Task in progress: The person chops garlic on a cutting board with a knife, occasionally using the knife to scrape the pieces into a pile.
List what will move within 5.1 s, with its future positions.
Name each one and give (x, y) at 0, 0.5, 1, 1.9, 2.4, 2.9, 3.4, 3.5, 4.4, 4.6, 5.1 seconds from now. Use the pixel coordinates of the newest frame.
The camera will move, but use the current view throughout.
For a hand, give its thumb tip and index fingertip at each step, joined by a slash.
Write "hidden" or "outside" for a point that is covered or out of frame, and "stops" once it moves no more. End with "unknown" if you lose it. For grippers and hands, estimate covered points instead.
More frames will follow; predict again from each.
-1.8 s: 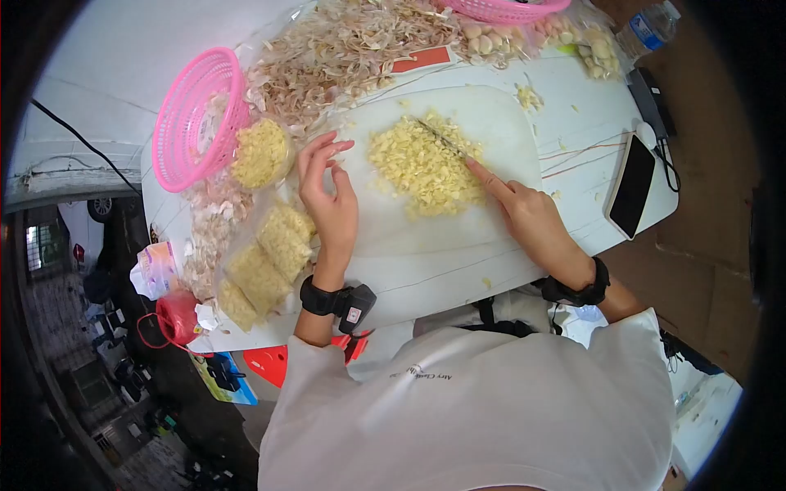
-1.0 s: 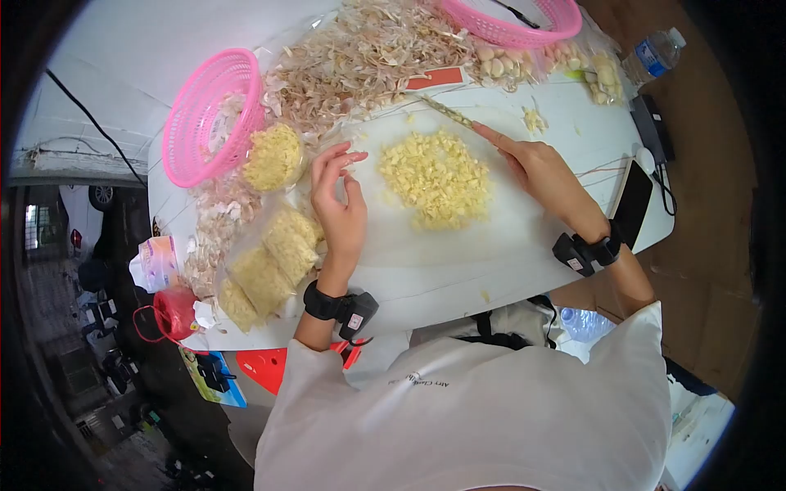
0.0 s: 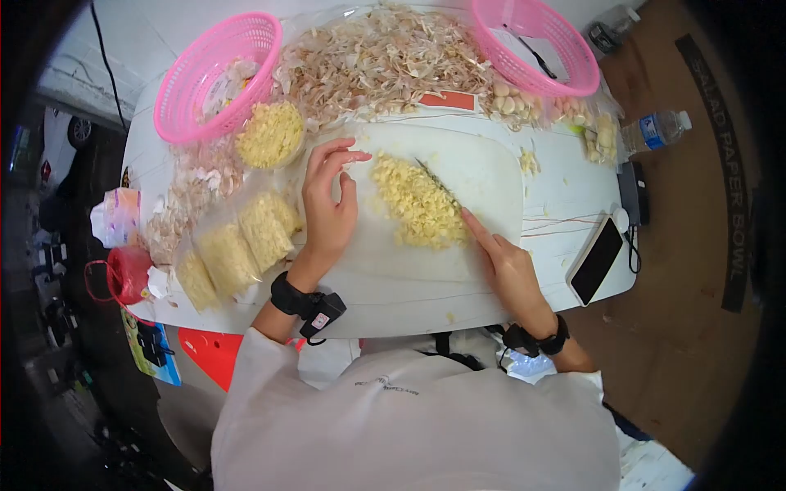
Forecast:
red-handled kitchen knife: (452, 199) (446, 210) (431, 216) (430, 261) (438, 249) (404, 255) (400, 299) (389, 307) (415, 264) (387, 288) (392, 260)
loose pile of chopped garlic: (419, 203) (410, 201) (400, 207) (402, 207) (404, 204) (392, 208) (391, 211) (391, 211) (403, 209) stops
left hand: (339, 178)/(361, 157) (337, 179)/(359, 158) (333, 179)/(355, 160) (333, 180)/(356, 160) (327, 176)/(341, 151) (324, 177)/(338, 149) stops
right hand: (486, 252)/(466, 210) (478, 256)/(452, 218) (463, 264)/(440, 225) (473, 293)/(434, 274) (477, 287)/(442, 264) (452, 295)/(414, 267) (456, 318)/(414, 301) (447, 325)/(403, 313) (459, 295)/(424, 273) (446, 309)/(403, 295) (450, 299)/(408, 268)

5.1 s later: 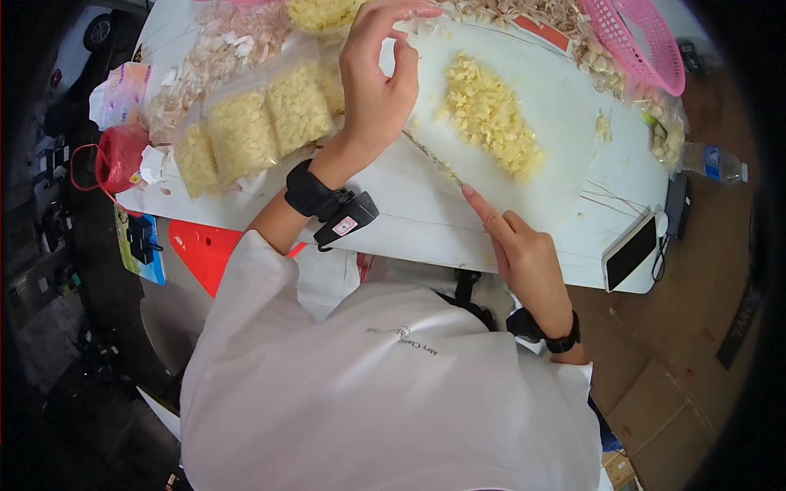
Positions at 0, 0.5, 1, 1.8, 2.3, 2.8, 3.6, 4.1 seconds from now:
red-handled kitchen knife: (450, 173) (520, 145) (507, 145) (532, 140) (542, 136) (497, 142) (513, 148) (533, 143)
right hand: (500, 238)/(471, 187) (538, 213)/(531, 158) (537, 209)/(520, 161) (553, 209)/(547, 165) (558, 210)/(556, 158) (525, 210)/(515, 158) (531, 216)/(523, 162) (542, 213)/(544, 163)

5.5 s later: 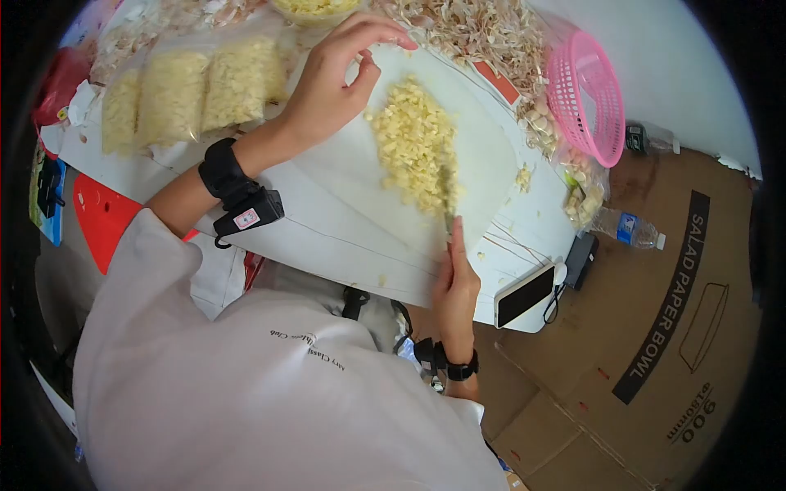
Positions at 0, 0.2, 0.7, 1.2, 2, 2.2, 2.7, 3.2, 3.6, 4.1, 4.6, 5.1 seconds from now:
red-handled kitchen knife: (450, 204) (461, 206) (456, 202) (465, 206) (460, 201) (468, 205) (460, 201) (453, 195) (473, 192) (472, 189) (464, 181) (449, 166)
right hand: (446, 258)/(452, 217) (457, 257)/(470, 219) (454, 256)/(465, 216) (461, 256)/(476, 219) (459, 255)/(470, 215) (463, 256)/(479, 218) (456, 253)/(469, 214) (453, 253)/(464, 214) (465, 247)/(482, 207) (459, 247)/(483, 203) (455, 238)/(473, 196) (443, 227)/(457, 184)

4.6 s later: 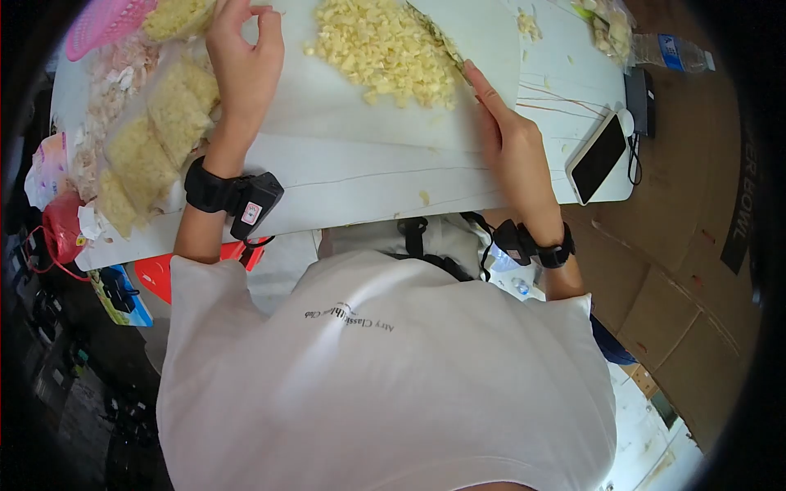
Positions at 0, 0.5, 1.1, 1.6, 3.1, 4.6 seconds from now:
red-handled kitchen knife: (453, 54) (425, 47) (392, 47) (425, 27) (385, 25) (378, 56)
loose pile of chopped garlic: (386, 49) (374, 43) (376, 38) (382, 42) (378, 36) (337, 40)
right hand: (482, 120)/(470, 64) (461, 113)/(442, 59) (438, 110)/(409, 55) (459, 94)/(443, 32) (429, 89)/(412, 26) (435, 108)/(392, 60)

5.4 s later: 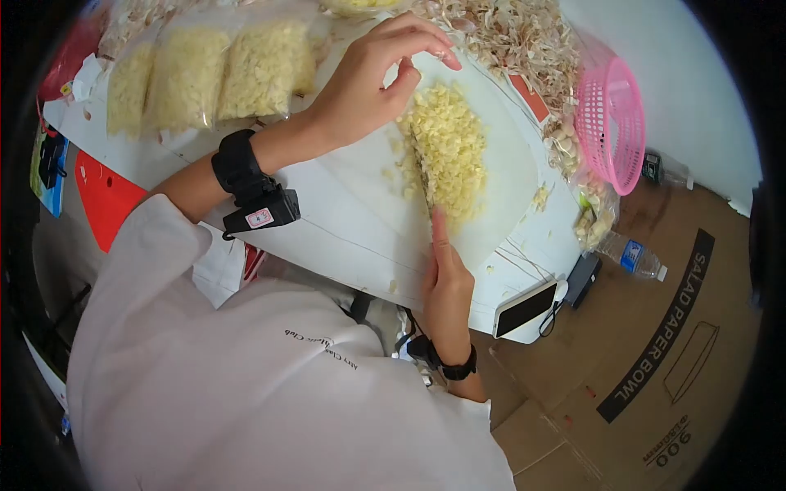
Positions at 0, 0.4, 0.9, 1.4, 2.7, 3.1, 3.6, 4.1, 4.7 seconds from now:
red-handled kitchen knife: (429, 194) (416, 203) (415, 205) (409, 201) (430, 194) (480, 188) (496, 175) (467, 194) (477, 213)
loose pile of chopped garlic: (443, 152) (445, 153) (445, 153) (444, 151) (451, 149) (450, 146) (460, 150) stops
left hand: (406, 60)/(448, 64) (408, 60)/(449, 62) (406, 60)/(450, 61) (407, 65)/(450, 63) (403, 58)/(450, 55) (419, 82)/(481, 80) (443, 238)/(495, 212) (445, 222)/(495, 188) (439, 121)/(484, 93)
right hand: (436, 257)/(440, 209) (426, 264)/(430, 217) (424, 267)/(430, 218) (420, 261)/(422, 215) (435, 251)/(442, 208) (480, 239)/(500, 196) (522, 227)/(507, 184) (499, 238)/(482, 197) (507, 260)/(488, 217)

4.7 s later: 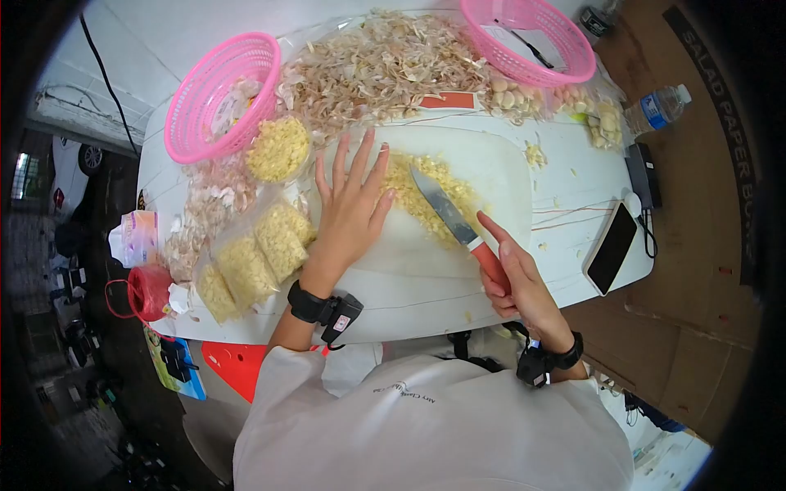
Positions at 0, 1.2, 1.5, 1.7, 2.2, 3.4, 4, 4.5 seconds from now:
red-handled kitchen knife: (458, 226) (455, 230) (495, 227) (493, 222) (478, 230) (423, 222) (418, 226) (409, 223)
left hand: (388, 193)/(394, 150) (405, 214)/(411, 184) (393, 201)/(401, 157) (394, 205)/(397, 147) (356, 182)/(366, 140) (343, 185)/(355, 150) (341, 184)/(351, 150) (340, 183)/(349, 148)
right hand: (500, 241)/(478, 218) (478, 261)/(489, 210) (507, 261)/(519, 216) (513, 260)/(516, 219) (491, 259)/(489, 219) (449, 256)/(427, 218) (443, 263)/(421, 223) (445, 259)/(418, 226)

